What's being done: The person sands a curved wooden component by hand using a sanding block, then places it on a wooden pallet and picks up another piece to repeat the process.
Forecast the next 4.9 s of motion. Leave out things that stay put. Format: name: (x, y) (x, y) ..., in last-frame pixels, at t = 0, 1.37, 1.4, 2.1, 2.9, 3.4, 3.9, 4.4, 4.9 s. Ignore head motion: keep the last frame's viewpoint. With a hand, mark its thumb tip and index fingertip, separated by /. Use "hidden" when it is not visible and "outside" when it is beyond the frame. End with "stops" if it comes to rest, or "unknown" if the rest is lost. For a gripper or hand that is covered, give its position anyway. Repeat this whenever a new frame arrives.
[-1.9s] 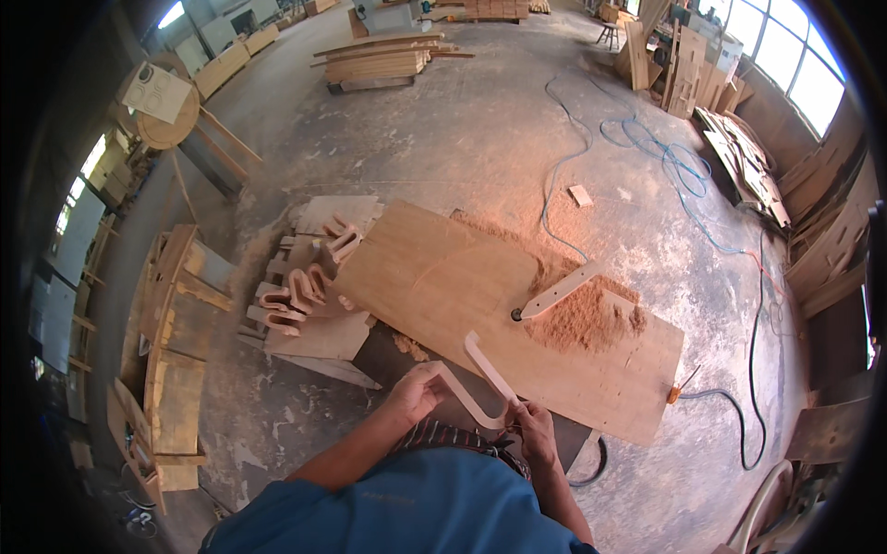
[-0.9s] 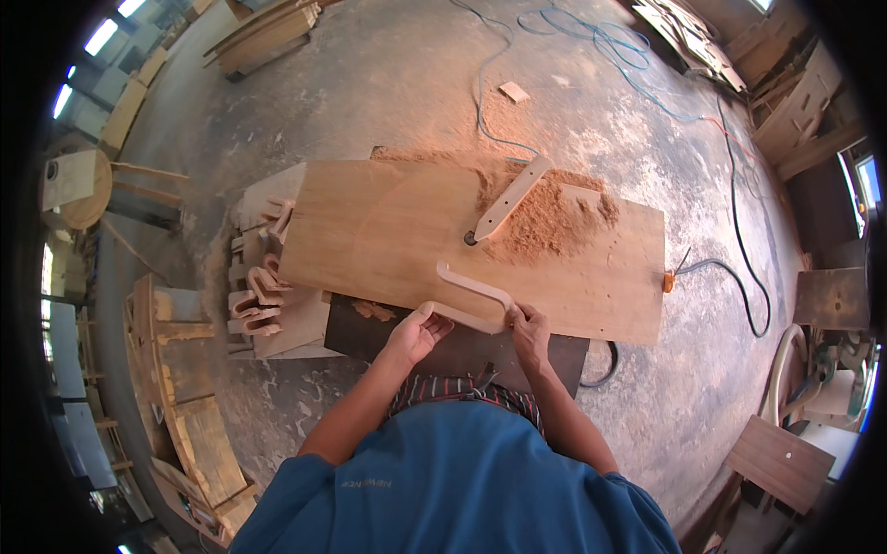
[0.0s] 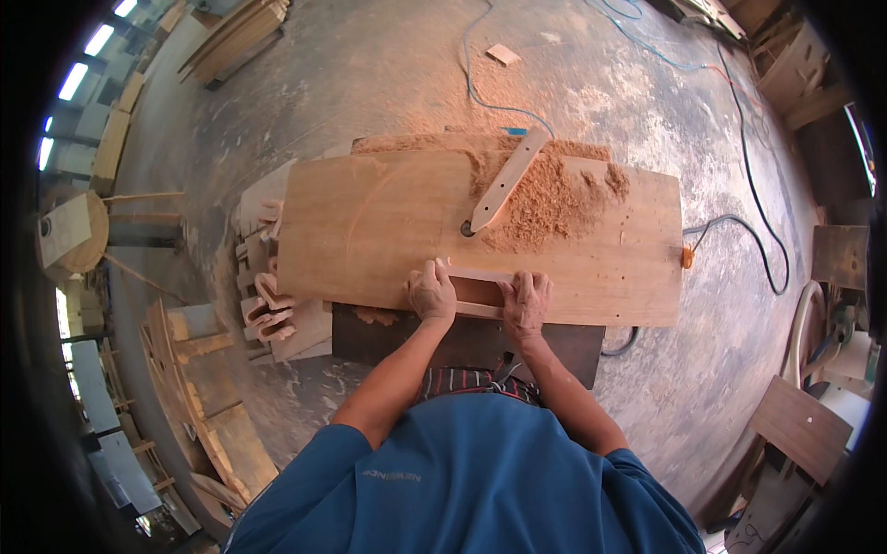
U-shaped curved wooden piece: (477, 289) (481, 272) (481, 272) (479, 273) (480, 273) (479, 273) stops
left hand: (439, 261)/(437, 271) (450, 242)/(444, 254) (451, 243)/(444, 254) (451, 239)/(443, 255) (454, 242)/(445, 254) (452, 243)/(444, 252) (453, 240)/(445, 249) stops

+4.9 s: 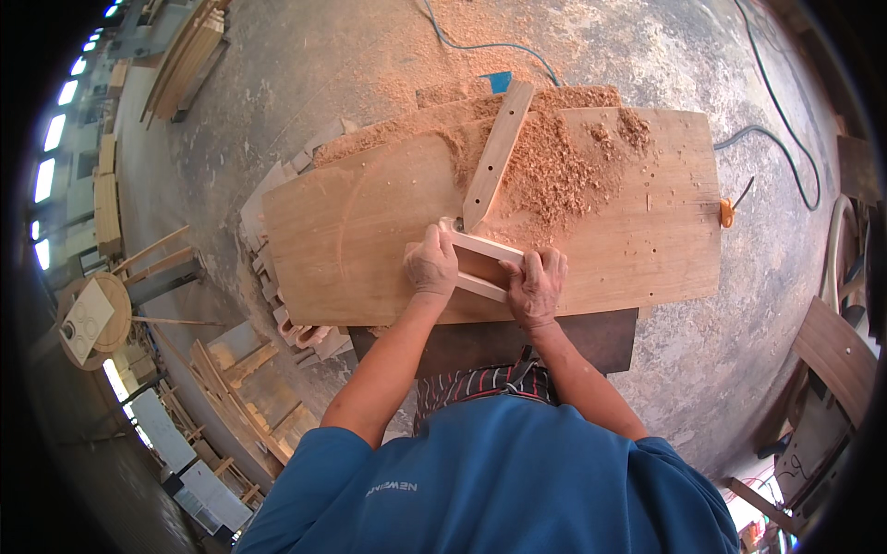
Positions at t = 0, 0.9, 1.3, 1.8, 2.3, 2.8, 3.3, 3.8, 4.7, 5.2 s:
U-shaped curved wooden piece: (481, 262) (472, 260) (471, 259) (468, 259) (466, 258) (459, 256) (456, 254) (451, 253) stops
left hand: (445, 231)/(439, 241) (435, 227)/(430, 238) (434, 228)/(428, 238) (431, 227)/(426, 237) (430, 226)/(424, 236) (423, 225)/(418, 234) (420, 223)/(415, 232) (416, 220)/(411, 229) (418, 209)/(417, 216) (419, 206)/(417, 215)
right hand: (507, 263)/(524, 265) (497, 259)/(516, 260) (495, 258)/(514, 259) (494, 259)/(511, 260) (492, 258)/(508, 259) (484, 256)/(502, 257) (481, 255)/(499, 258) (476, 253)/(492, 256) (472, 250)/(487, 253) (467, 254)/(485, 255)

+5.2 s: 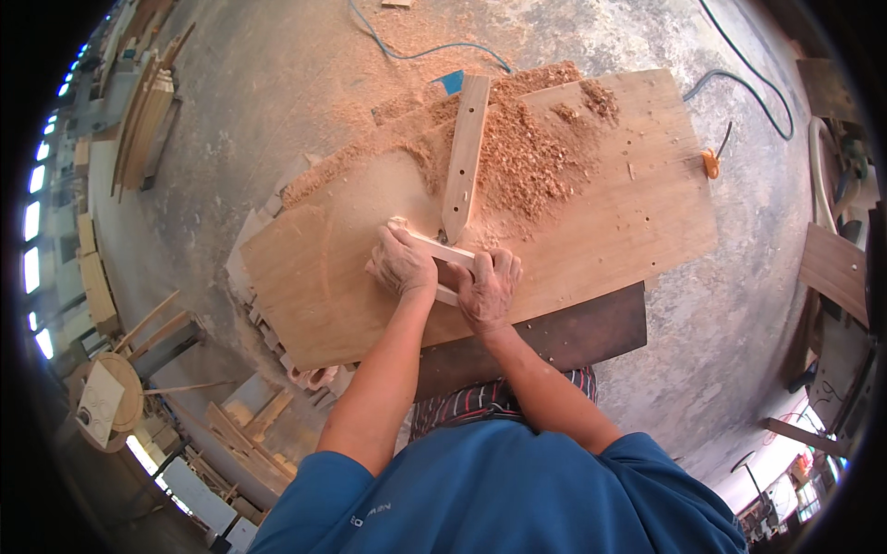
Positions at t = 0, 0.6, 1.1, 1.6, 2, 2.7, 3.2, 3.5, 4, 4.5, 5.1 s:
right hand: (455, 265)/(474, 262) (472, 287)/(478, 302) (470, 286)/(474, 302) (469, 286)/(471, 299) (467, 286)/(470, 300) (467, 286)/(470, 302) (466, 285)/(470, 303) stops

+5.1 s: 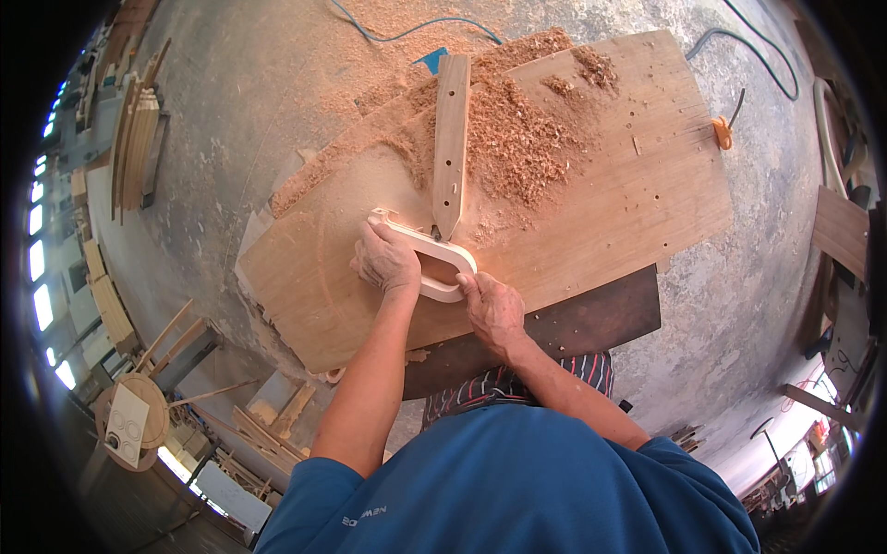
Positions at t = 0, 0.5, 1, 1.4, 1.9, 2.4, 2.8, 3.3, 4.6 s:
left hand: (377, 222)/(374, 228) (374, 221)/(372, 227) (374, 222)/(370, 225) (373, 221)/(371, 225) (370, 220)/(369, 225) (370, 220)/(369, 224) (368, 221)/(368, 225) (363, 223)/(364, 228) (397, 227)/(376, 207)

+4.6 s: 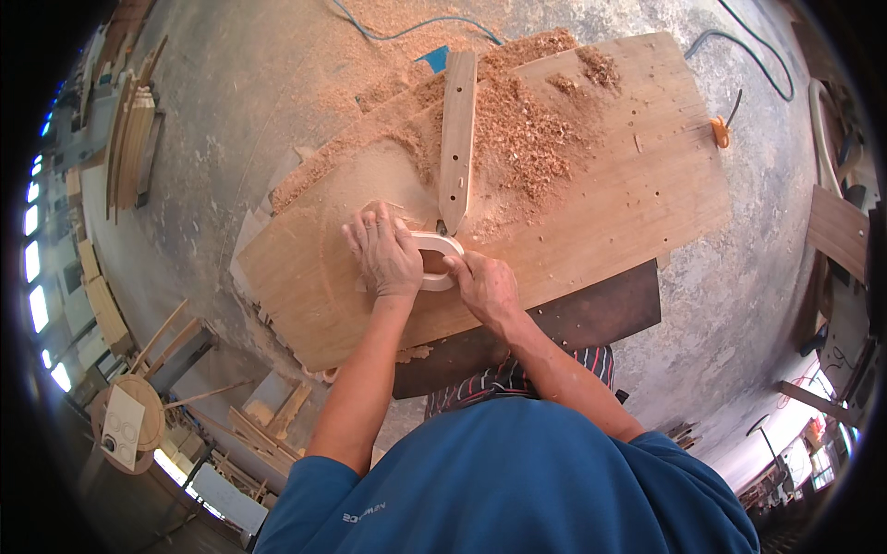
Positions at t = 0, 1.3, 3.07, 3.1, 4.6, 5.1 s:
U-shaped curved wooden piece: (412, 258) (417, 266) (420, 275) stops
left hand: (399, 222)/(378, 203) (408, 237)/(384, 216) (398, 245)/(375, 238) (398, 246)/(375, 238) (422, 245)/(395, 224) (420, 246)/(392, 230)
right hand: (449, 259)/(460, 275) (452, 266)/(445, 294) stops

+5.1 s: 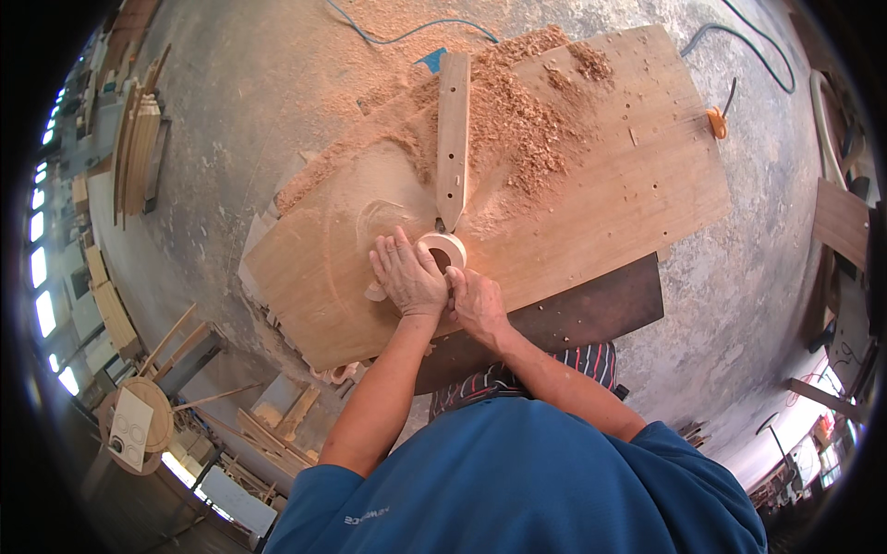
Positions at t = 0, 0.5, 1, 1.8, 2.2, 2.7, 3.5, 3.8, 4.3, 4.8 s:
U-shaped curved wooden piece: (421, 273) (421, 274) (423, 276) (425, 279) (427, 279) (428, 280) (429, 281) (431, 279) (436, 280) (438, 280)
left hand: (422, 244)/(395, 229) (420, 246)/(392, 231) (419, 246)/(390, 235) (417, 249)/(388, 241) (417, 250)/(389, 244) (415, 251)/(387, 247) (418, 248)/(394, 240) (421, 246)/(396, 228) stops
right hand: (451, 269)/(453, 291) (450, 267)/(454, 287) (451, 264)/(457, 285) (450, 265)/(458, 285) (449, 264)/(459, 283) (449, 263)/(457, 279) (448, 261)/(460, 275) (450, 259)/(462, 275) (451, 275)/(461, 288) (451, 274)/(463, 291)

